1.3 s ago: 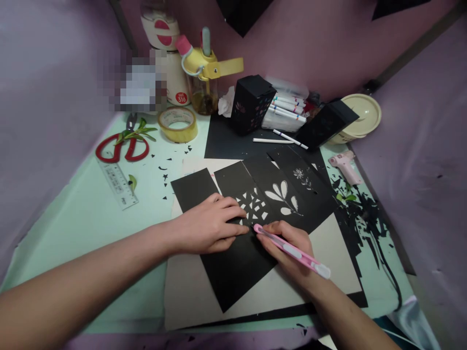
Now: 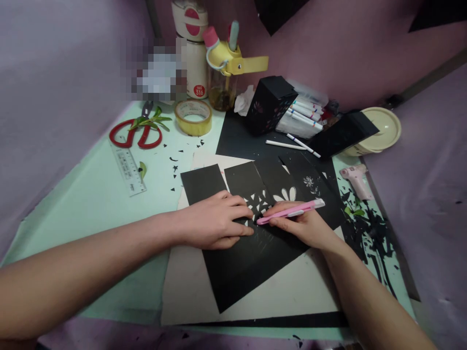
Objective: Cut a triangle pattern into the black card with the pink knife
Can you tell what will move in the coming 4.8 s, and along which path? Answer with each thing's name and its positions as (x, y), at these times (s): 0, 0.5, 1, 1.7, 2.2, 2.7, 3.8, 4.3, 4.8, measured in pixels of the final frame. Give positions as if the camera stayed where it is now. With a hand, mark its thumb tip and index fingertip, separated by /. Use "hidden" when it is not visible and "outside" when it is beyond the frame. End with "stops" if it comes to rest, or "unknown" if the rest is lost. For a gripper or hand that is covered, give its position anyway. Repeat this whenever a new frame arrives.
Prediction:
pink craft knife: (290, 212) (293, 211) (297, 217) (296, 219) (296, 218) (295, 219) (295, 235) (301, 236) (295, 259)
right hand: (269, 219)/(264, 217) (271, 217)/(266, 216) (269, 219)/(270, 221) (270, 220)/(266, 221) (270, 220)/(265, 220) (269, 220)/(264, 221) (271, 236)/(260, 230) (274, 234)/(265, 229) (269, 237)/(266, 237)

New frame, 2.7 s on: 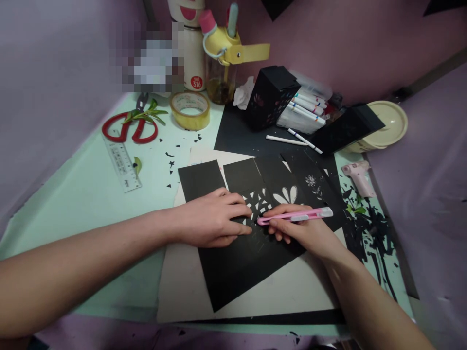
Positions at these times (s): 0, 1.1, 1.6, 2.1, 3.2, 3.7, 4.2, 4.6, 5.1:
pink craft knife: (295, 217) (295, 234) (300, 235) (294, 258) (300, 241) (297, 250) (297, 263) (293, 257) (291, 260)
right hand: (268, 218)/(263, 218) (270, 235)/(259, 228) (273, 232)/(264, 227) (268, 236)/(265, 236) (270, 226)/(269, 232) (267, 230)/(266, 234) (269, 242)/(264, 236) (265, 238)/(260, 231) (265, 239)/(258, 233)

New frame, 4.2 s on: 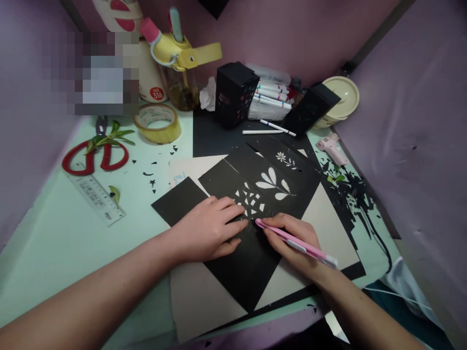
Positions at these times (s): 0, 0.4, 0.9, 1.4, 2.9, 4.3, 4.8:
pink craft knife: (296, 243) (291, 238) (290, 241) (290, 251) (294, 256) (297, 244) (272, 239)
right hand: (267, 231)/(261, 228) (263, 228)/(257, 224) (263, 230)/(255, 226) (262, 232)/(262, 240) (262, 231)/(267, 241) (271, 225)/(263, 222) (259, 225)/(250, 224)

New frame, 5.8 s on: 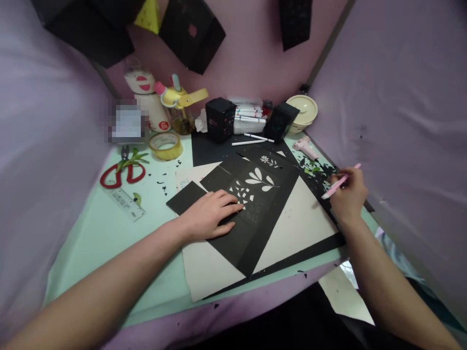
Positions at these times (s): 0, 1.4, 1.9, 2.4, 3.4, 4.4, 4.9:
pink craft knife: (339, 183) (282, 202) (282, 203) (288, 202) (301, 207) (294, 209) (289, 200)
black card with cut-out patterns: (250, 202) (249, 201) (246, 203) (248, 202) (238, 199) (237, 201) (238, 203)
left hand: (234, 221)/(243, 208) (229, 198)/(222, 207) (226, 201)/(229, 197) (228, 201)/(233, 200) (217, 192)/(219, 191) (228, 205)/(222, 183) (224, 199)/(224, 184)
right hand: (333, 175)/(337, 171) (275, 196)/(274, 191) (272, 196)/(273, 192) (276, 193)/(275, 189) (282, 197)/(277, 192) (277, 201)/(277, 196) (267, 199)/(263, 198)

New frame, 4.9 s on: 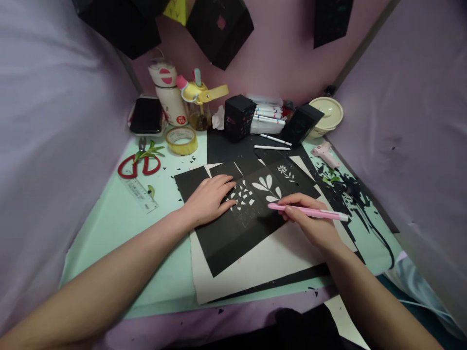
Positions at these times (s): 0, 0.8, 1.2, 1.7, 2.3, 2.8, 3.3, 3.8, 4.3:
pink craft knife: (308, 211) (263, 202) (264, 199) (273, 189) (263, 189) (260, 191) (260, 190) (261, 188) (262, 187)
black card with cut-out patterns: (250, 206) (249, 204) (249, 202) (257, 193) (251, 193) stops
left hand: (236, 201)/(237, 185) (235, 203)/(235, 187) (233, 191)/(229, 191) (246, 215)/(234, 183) stops
right hand: (283, 207)/(279, 205) (246, 211)/(247, 210) (248, 212)/(253, 213) (253, 198)/(256, 197) (247, 200)/(251, 200) (246, 201)/(247, 200) (245, 202)/(247, 200) (244, 199)/(249, 199) (245, 197)/(250, 197)

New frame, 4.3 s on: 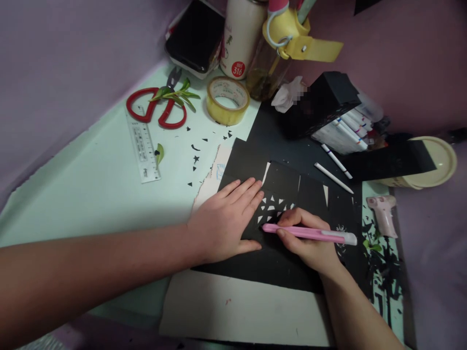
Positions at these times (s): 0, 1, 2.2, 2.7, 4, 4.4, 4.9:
pink craft knife: (309, 233) (307, 236) (304, 237) (307, 237) (307, 236) (308, 235) (318, 239)
right hand: (276, 229)/(282, 233) (274, 232)/(280, 236) (272, 234)/(278, 236) (271, 232)/(279, 235) (273, 230)/(281, 235) (275, 227)/(282, 234) (290, 229)/(291, 231)

